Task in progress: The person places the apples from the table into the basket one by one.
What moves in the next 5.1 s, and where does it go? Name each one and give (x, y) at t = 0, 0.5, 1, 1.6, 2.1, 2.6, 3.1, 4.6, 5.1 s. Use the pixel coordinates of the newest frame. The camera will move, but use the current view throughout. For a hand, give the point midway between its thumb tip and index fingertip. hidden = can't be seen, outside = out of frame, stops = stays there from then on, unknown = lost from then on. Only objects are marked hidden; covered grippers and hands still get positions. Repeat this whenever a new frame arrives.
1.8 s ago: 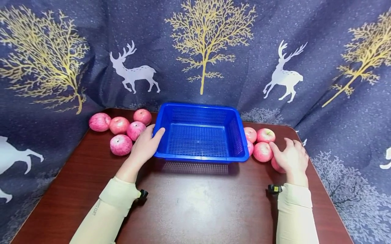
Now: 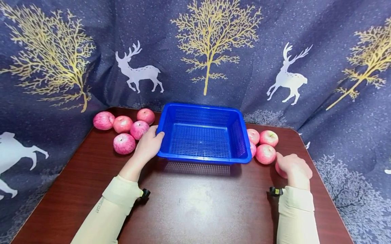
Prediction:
red apple: (283, 168) (284, 170) (287, 168) (286, 156) (274, 146) (254, 136) (241, 131) (208, 119) (197, 119)
right hand: (283, 157) (281, 160) (287, 159) (288, 146) (275, 135) (251, 126) (236, 122) (200, 118) (188, 118)

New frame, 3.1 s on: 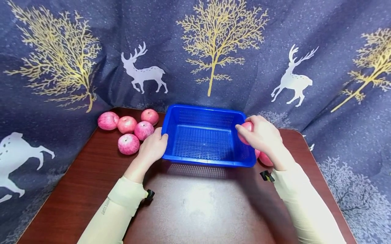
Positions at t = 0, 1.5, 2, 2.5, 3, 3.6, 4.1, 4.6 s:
red apple: (246, 133) (213, 120) (202, 120) (193, 120) (186, 122) (181, 123) stops
right hand: (241, 124) (205, 119) (193, 120) (185, 119) (178, 121) (174, 123) stops

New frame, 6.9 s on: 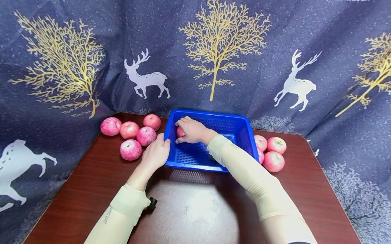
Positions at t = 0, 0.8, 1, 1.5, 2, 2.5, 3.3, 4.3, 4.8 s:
right hand: (175, 133) (177, 125) (178, 125) (185, 120) (192, 118) (201, 118) (216, 117) (238, 125) (253, 132)

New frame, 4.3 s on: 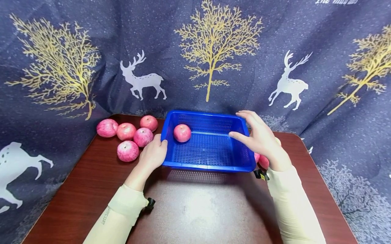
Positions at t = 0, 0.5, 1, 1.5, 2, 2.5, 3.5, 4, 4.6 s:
right hand: (234, 124) (248, 131) (257, 139) (262, 148) (262, 152) (263, 152) (260, 159) stops

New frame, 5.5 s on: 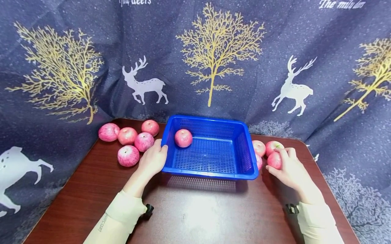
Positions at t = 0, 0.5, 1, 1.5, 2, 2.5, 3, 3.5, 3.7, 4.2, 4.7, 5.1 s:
red apple: (277, 161) (278, 158) (279, 155) (277, 153) (273, 151) (264, 143) (256, 136) (246, 128) (242, 125) (232, 121) (222, 118) (214, 120)
right hand: (272, 157) (273, 155) (274, 153) (270, 151) (269, 147) (260, 140) (250, 134) (240, 125) (236, 122) (226, 119) (216, 117) (207, 118)

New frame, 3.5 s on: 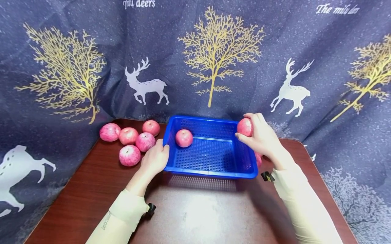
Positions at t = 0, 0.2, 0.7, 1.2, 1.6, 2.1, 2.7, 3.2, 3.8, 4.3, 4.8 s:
red apple: (246, 128) (243, 125) (233, 121) (223, 119) (215, 120) (207, 122) (197, 130) (193, 135) (190, 144) (187, 150) (185, 153)
right hand: (241, 125) (237, 122) (226, 119) (217, 117) (208, 118) (200, 122) (190, 130) (186, 136) (182, 146) (181, 153) (179, 157)

